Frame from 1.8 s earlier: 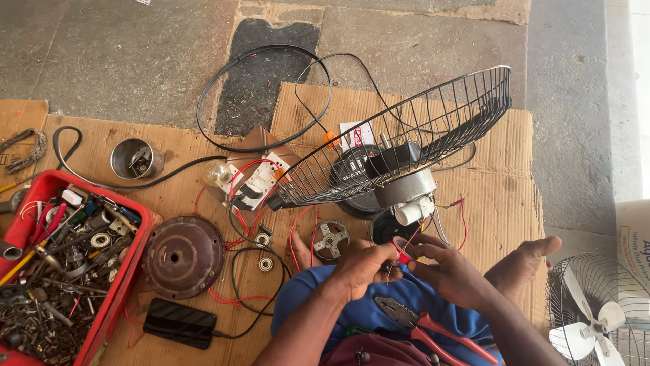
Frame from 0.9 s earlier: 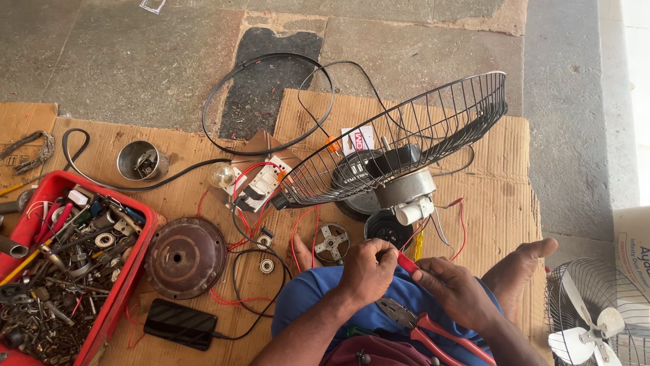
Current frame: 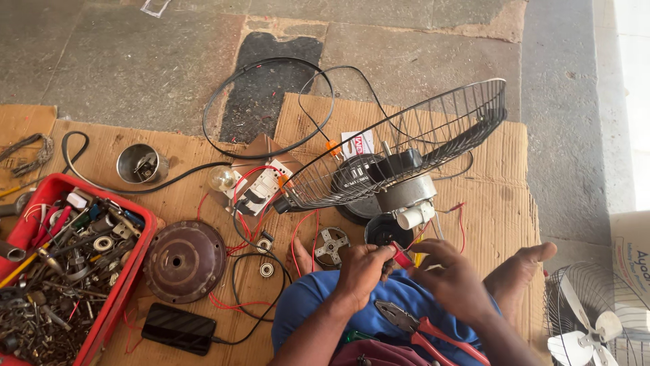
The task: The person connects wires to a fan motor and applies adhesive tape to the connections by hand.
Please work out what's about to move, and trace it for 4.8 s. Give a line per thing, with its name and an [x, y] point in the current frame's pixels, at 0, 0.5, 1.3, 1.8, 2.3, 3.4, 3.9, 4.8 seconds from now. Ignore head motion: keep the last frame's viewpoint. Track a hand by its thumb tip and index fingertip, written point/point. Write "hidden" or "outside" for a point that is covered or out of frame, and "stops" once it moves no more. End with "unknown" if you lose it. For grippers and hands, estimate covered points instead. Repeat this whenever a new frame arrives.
red adhesive tape roll: [402, 257] [410, 265] [410, 265] [400, 238] [403, 246] [412, 263] [414, 218] [420, 257]
bunch of fan motor wires: [412, 246] [415, 243] [411, 242] [410, 260] [414, 250] [413, 243] [409, 242] [403, 241]
left hand: [392, 248]/[392, 266] [398, 252]/[398, 248] [394, 248]/[394, 243] [402, 260]/[402, 263] [399, 256]/[404, 264] [400, 255]/[401, 253] [404, 254]/[402, 257] [400, 251]/[402, 251]
right hand: [412, 272]/[412, 252] [407, 278]/[409, 265] [426, 274]/[426, 243] [431, 242]/[422, 230] [410, 272]/[402, 253] [427, 271]/[423, 266] [458, 195]/[439, 190] [426, 273]/[429, 258]

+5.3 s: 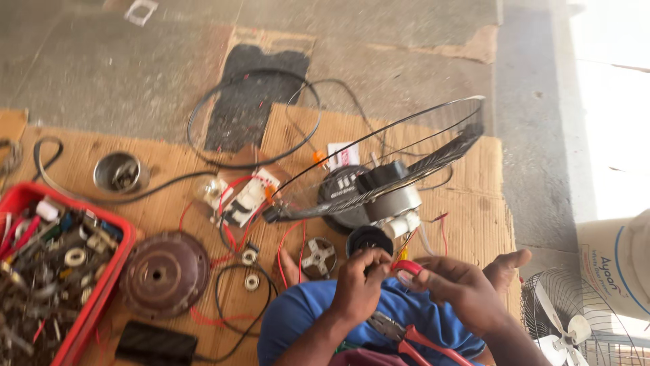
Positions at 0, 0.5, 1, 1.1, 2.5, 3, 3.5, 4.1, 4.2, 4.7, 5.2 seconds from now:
red adhesive tape roll: [408, 270] [398, 260] [414, 282] [413, 278] [414, 276] [418, 279] [424, 278] [417, 273] [409, 274] [421, 276] [425, 275]
bunch of fan motor wires: [402, 249] [405, 253] [408, 257] [408, 254] [415, 253] stops
left hand: [386, 266]/[388, 261] [388, 268]/[390, 282] [395, 268]/[392, 269] [394, 270]/[393, 266] [400, 265]/[398, 277] [401, 275]/[403, 271] [400, 276]/[403, 272] [400, 268]/[407, 280] [399, 266]/[406, 276] [403, 271]/[403, 268] [401, 271]/[403, 266]
right hand: [423, 274]/[415, 259] [421, 254]/[409, 242] [406, 293]/[408, 281] [406, 290]/[410, 282] [411, 290]/[411, 273] [414, 290]/[411, 274] [419, 282]/[417, 265] [414, 266]/[415, 254] [419, 280]/[419, 261] [418, 283]/[418, 268] [424, 271]/[429, 265]

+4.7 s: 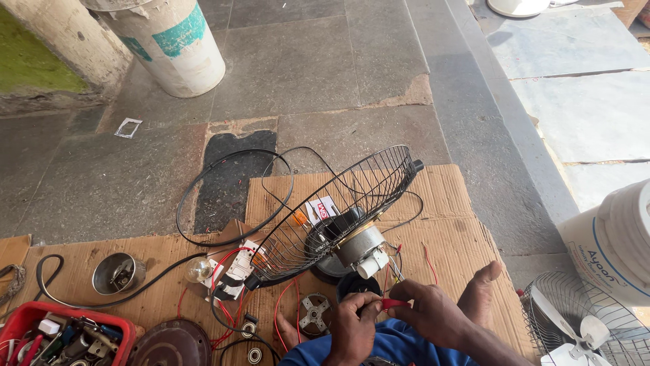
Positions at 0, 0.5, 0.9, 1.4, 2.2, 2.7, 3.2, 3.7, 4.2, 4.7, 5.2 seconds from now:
red adhesive tape roll: [394, 304] [397, 302] [375, 282] [394, 300] [389, 293] [379, 292] [389, 296] [395, 297] [376, 277] [397, 296] [403, 297]
left hand: [379, 303]/[379, 300] [379, 304]/[380, 298] [391, 304]/[395, 310] [378, 291]/[386, 302] [378, 307]/[378, 300] [392, 310]/[395, 315] [373, 284]/[389, 297] [377, 300]/[376, 294] [389, 305]/[385, 306] [380, 292]/[390, 299] [386, 299]/[386, 293]
right hand: [392, 312]/[390, 297] [394, 298]/[400, 292] [367, 293]/[370, 275] [394, 314]/[393, 291] [396, 281]/[399, 274] [381, 303]/[375, 280] [392, 313]/[389, 285] [393, 309]/[397, 291] [379, 284]/[382, 267] [393, 303]/[394, 280] [399, 308]/[398, 289]

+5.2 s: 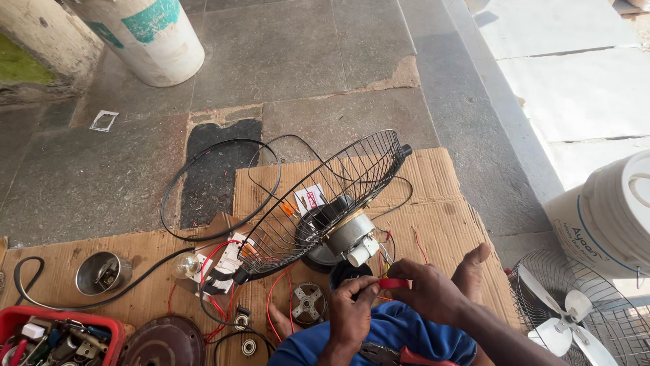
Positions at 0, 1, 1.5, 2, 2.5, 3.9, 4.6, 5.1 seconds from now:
red adhesive tape roll: [394, 284] [382, 283] [362, 290] [357, 302] [360, 306] [371, 300] [357, 284] [374, 306]
left hand: [377, 287]/[377, 281] [371, 278]/[386, 291] [348, 285]/[350, 295] [345, 293]/[344, 286] [353, 289]/[351, 283] [368, 295]/[368, 279] [353, 284]/[353, 286] [369, 299]/[374, 287]
right hand: [390, 295]/[389, 277] [379, 274]/[369, 268] [382, 293]/[354, 283] [380, 285]/[380, 290] [382, 285]/[378, 280] [383, 282]/[377, 282] [378, 280]/[368, 282] [387, 284]/[376, 288]

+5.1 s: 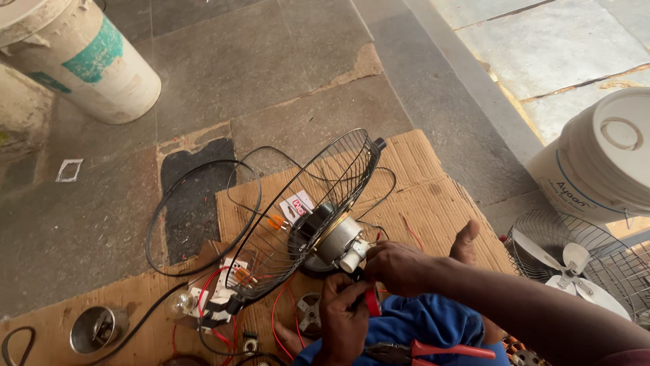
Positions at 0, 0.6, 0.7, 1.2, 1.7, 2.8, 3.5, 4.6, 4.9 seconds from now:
red adhesive tape roll: [372, 302] [355, 283] [358, 281] [375, 303] [361, 288] [353, 290] hidden hidden hidden
bunch of fan motor wires: hidden [376, 284] [376, 284] [372, 284] hidden [369, 283] hidden [372, 260] [375, 258]
left hand: [366, 295]/[368, 283] [353, 287]/[354, 288] [355, 284]/[351, 286] [365, 294]/[366, 284] [357, 296]/[352, 299] [356, 297]/[353, 296] [364, 287]/[360, 281] [363, 277]/[363, 277] [369, 271]/[369, 272]
right hand: [380, 277]/[370, 283] [372, 280]/[361, 279] [373, 283]/[358, 281] [377, 281]/[369, 283] [374, 287]/[360, 286] [374, 290]/[364, 287] [365, 284]/[359, 276] [366, 286]/[367, 285] [373, 287]/[379, 286]

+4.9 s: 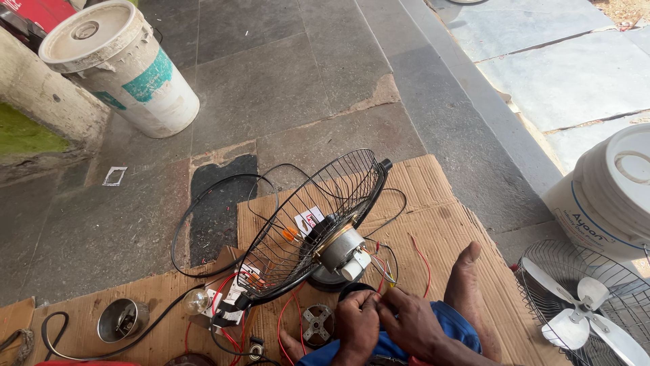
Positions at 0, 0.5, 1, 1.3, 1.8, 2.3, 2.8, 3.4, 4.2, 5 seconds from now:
black plastic motor cover: [356, 290] [356, 290] [356, 290] [356, 290] [328, 296] [327, 289] [328, 291] [325, 301] [334, 306] [344, 302]
bunch of fan motor wires: [382, 282] [380, 292] [372, 303] [363, 305] [352, 309] [347, 303] [345, 307] [352, 308] [367, 303] [370, 308]
left hand: [376, 294]/[376, 295] [379, 301]/[383, 309] [370, 316]/[378, 320] [360, 314]/[369, 319] [345, 312]/[353, 318] [338, 302]/[347, 307] [340, 300]/[349, 309] [347, 313]/[344, 312] [358, 332]/[350, 315] [362, 307]/[355, 296]
right hand: [378, 310]/[384, 310] [439, 308]/[446, 291] [414, 313]/[413, 298] [373, 309]/[355, 303] [358, 310]/[345, 302] [352, 305]/[342, 294] [352, 309]/[342, 298] [359, 305]/[359, 308] [368, 309]/[359, 312] [370, 324]/[359, 310]

